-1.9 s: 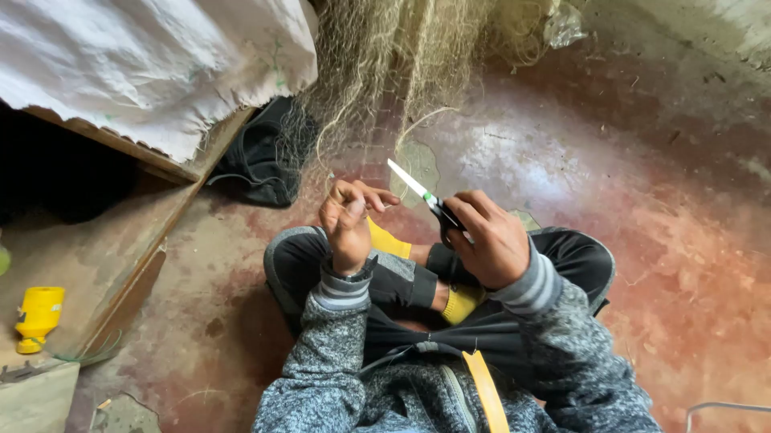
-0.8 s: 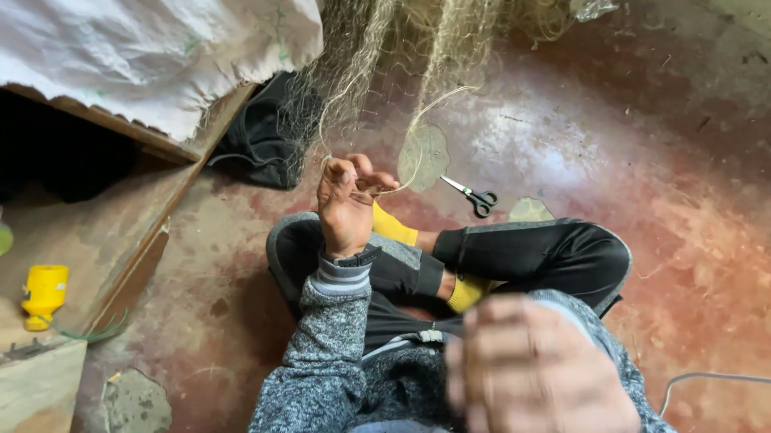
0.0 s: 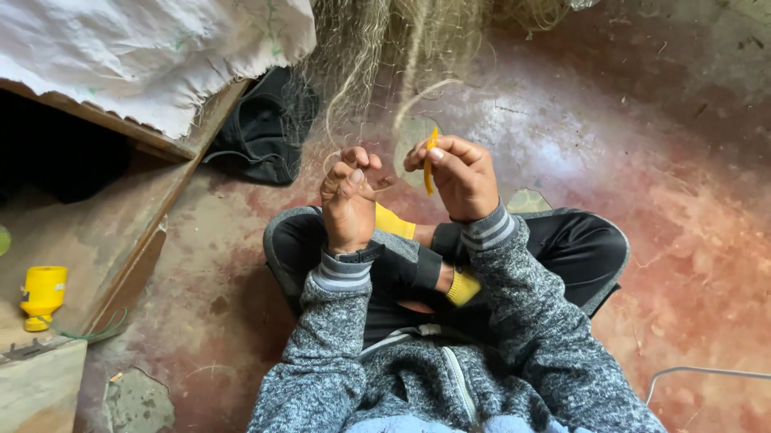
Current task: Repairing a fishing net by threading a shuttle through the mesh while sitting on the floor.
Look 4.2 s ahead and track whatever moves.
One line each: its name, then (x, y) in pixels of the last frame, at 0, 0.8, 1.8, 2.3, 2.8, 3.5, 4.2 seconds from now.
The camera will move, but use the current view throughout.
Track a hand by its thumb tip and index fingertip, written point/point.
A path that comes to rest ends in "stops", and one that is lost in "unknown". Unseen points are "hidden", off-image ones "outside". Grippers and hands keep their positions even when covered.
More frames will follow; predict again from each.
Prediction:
yellow netting shuttle: (429, 161) (437, 161) (452, 179) (474, 175) (456, 163) (420, 152) (539, 126)
fishing net: (388, 60) (395, 58) (418, 59) (426, 62) (408, 69) (404, 81) (403, 97)
left hand: (359, 171)/(356, 189) (378, 181)/(389, 148) (402, 155)/(384, 184) (409, 169)/(414, 154) (387, 181)/(393, 174) (405, 196)/(421, 179) (387, 194)/(397, 199)
right hand: (431, 154)/(421, 157) (441, 155)/(429, 155) (455, 174)/(447, 176) (478, 169)/(468, 167) (453, 169)/(443, 167) (417, 161)/(415, 158) (555, 122)/(538, 115)

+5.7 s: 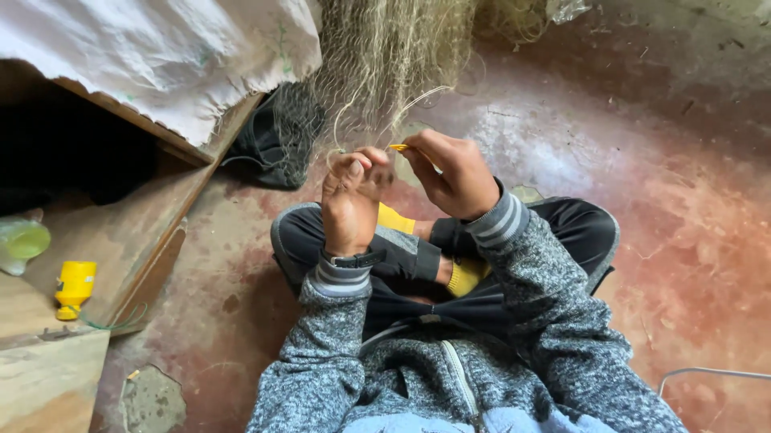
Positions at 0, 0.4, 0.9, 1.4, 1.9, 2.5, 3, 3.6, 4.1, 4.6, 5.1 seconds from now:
yellow netting shuttle: (405, 149) (413, 159) (417, 166) (416, 176) (407, 186) (430, 195) (437, 196) (426, 190) (413, 169) (416, 173) (400, 171)
fishing net: (383, 66) (386, 70) (388, 77) (391, 80) (399, 78) (404, 74) (405, 78) (410, 80) (400, 90) (399, 90) (393, 86)
left hand: (356, 164)/(367, 166) (353, 165)/(361, 169) (357, 170)/(366, 169) (359, 173)/(368, 176) (359, 175)/(372, 179) (357, 174)/(364, 178) (351, 186)/(359, 195) (335, 183)/(347, 185) (340, 193)/(351, 197) (332, 190)/(344, 191) (351, 193)/(360, 194)
right hand: (410, 153)/(405, 154) (421, 158)/(422, 168) (428, 167)/(427, 175) (423, 178)/(424, 185) (411, 188)/(410, 193) (421, 192)/(417, 197) (429, 189)/(425, 195) (428, 189)/(419, 194) (413, 173)/(408, 168) (409, 171)/(401, 170) (392, 171)/(388, 167)

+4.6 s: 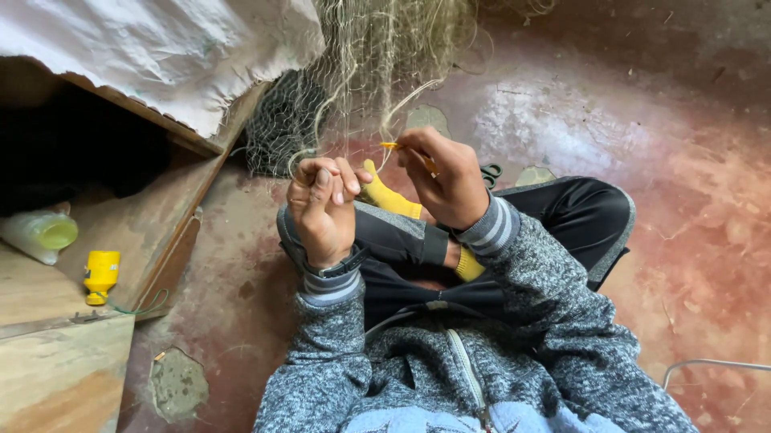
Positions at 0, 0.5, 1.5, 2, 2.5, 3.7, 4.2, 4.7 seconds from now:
yellow netting shuttle: (407, 152) (391, 150) (407, 165) (425, 176) (441, 166) (403, 301) (427, 254) (455, 145)
fishing net: (385, 66) (379, 62) (388, 62) (400, 77) (429, 57) (414, 57) (435, 43) (418, 41)
left hand: (325, 173)/(336, 173) (343, 174)/(353, 175) (339, 188)/(351, 192) (354, 205)/(365, 206) (376, 200)/(386, 203) (416, 171)/(427, 176) (448, 176)/(454, 184) (439, 158)/(445, 164)
right hand: (401, 150)/(392, 148) (384, 151)/(379, 146) (409, 166)/(402, 162) (424, 174)/(417, 170) (445, 168)/(438, 161) (434, 299)/(389, 290) (454, 254)/(420, 246) (462, 151)/(449, 135)

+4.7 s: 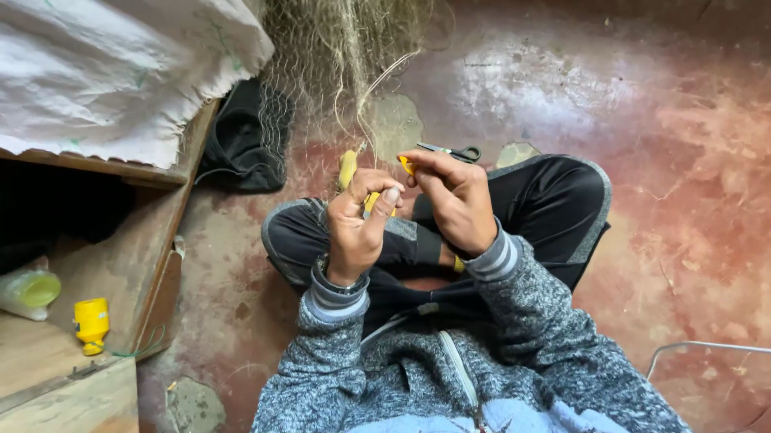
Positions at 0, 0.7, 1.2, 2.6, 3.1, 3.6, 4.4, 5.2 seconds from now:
yellow netting shuttle: (408, 166) (389, 213) (424, 198) (388, 291) (400, 224) (396, 185) (396, 189) (391, 217)
fishing net: (343, 66) (349, 67) (354, 69) (314, 83) (335, 79) (326, 86) (326, 87) (320, 91)
left hand: (390, 189)/(399, 192) (389, 185)/(397, 185) (392, 193)/(401, 199) (365, 183)/(376, 186) (375, 195)/(388, 206) (382, 201)/(391, 207) (380, 205)/(389, 211) (373, 207)/(382, 207)
right hand: (417, 170)/(400, 157) (396, 222)/(388, 217) (432, 200)/(421, 195) (397, 291)/(379, 282) (410, 221)/(399, 217) (408, 177)/(396, 175) (407, 183)/(395, 180) (395, 225)/(390, 219)

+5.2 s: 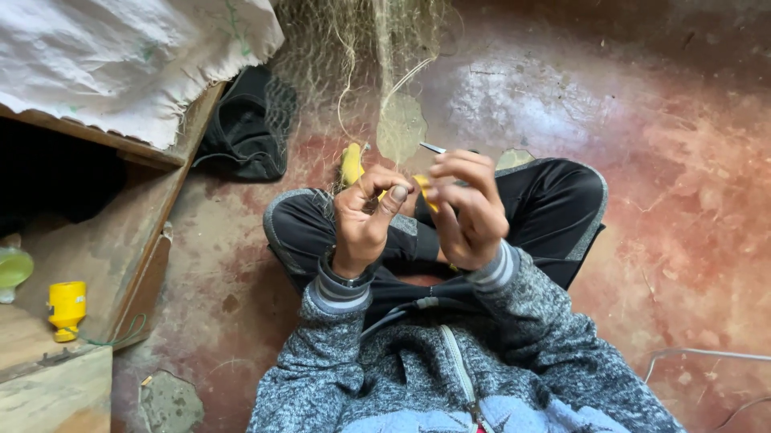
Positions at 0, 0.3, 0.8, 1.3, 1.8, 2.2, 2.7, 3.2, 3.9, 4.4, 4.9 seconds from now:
yellow netting shuttle: (428, 194) (518, 226) (442, 207) (436, 206) (447, 193) (453, 186) (442, 207) (440, 213) (423, 246) (418, 249) (422, 263)
fishing net: (361, 66) (359, 73) (360, 80) (355, 86) (355, 90) (357, 92) (355, 97) (360, 94) stops
left hand: (403, 186)/(410, 189) (394, 181)/(401, 186) (394, 191)/(400, 191) (386, 192)/(392, 191) (374, 196)/(373, 187) (372, 183)/(373, 174) (376, 187)/(356, 185) (384, 186)/(363, 186) (385, 187)/(367, 192) (395, 194)/(377, 198) (399, 200)/(384, 205)
right hand: (432, 201)/(426, 196) (532, 229)/(531, 229) (404, 199)/(400, 182) (398, 193)/(395, 187) (409, 183)/(407, 181) (413, 181)/(411, 182) (403, 190)/(401, 187) (412, 191)/(403, 193) (404, 227)/(387, 223) (417, 232)/(395, 221) (418, 254)/(392, 241)

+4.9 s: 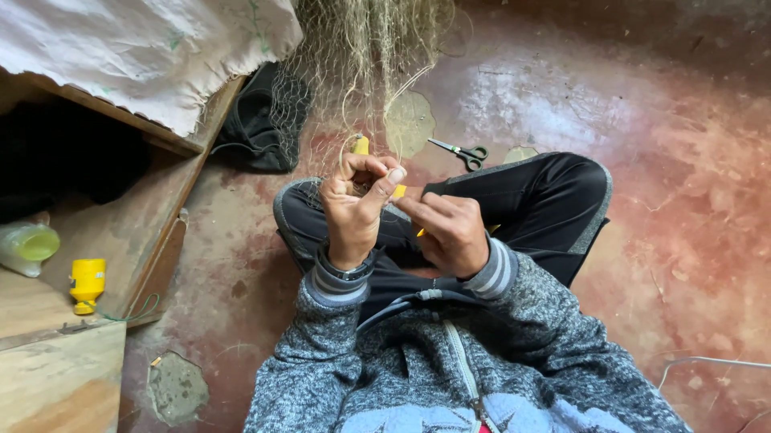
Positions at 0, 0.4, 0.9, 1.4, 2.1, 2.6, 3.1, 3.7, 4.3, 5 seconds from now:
yellow netting shuttle: (422, 231) (434, 165) (446, 161) (442, 150) (483, 161) (489, 173) (448, 216) (428, 232) (440, 229) (427, 236)
fishing net: (369, 66) (367, 62) (364, 60) (362, 50) (365, 51) (367, 51) (361, 64) (350, 71) (354, 63) (351, 63)
left hand: (402, 170)/(387, 174) (382, 172)/(366, 173) (355, 155)/(355, 150) (331, 169)/(362, 159) (334, 187)/(364, 163) (347, 183)/(359, 162) (366, 172)/(378, 168) (344, 198)/(358, 198) (321, 201)/(338, 219) (338, 194)/(348, 202)
right hand: (418, 223)/(393, 208) (397, 167)/(387, 156) (410, 163)/(406, 162) (409, 149)/(405, 150) (451, 150)/(447, 134) (454, 164)/(447, 152) (416, 211)/(406, 194) (394, 222)/(382, 213) (405, 215)/(395, 208) (395, 219)/(385, 210)

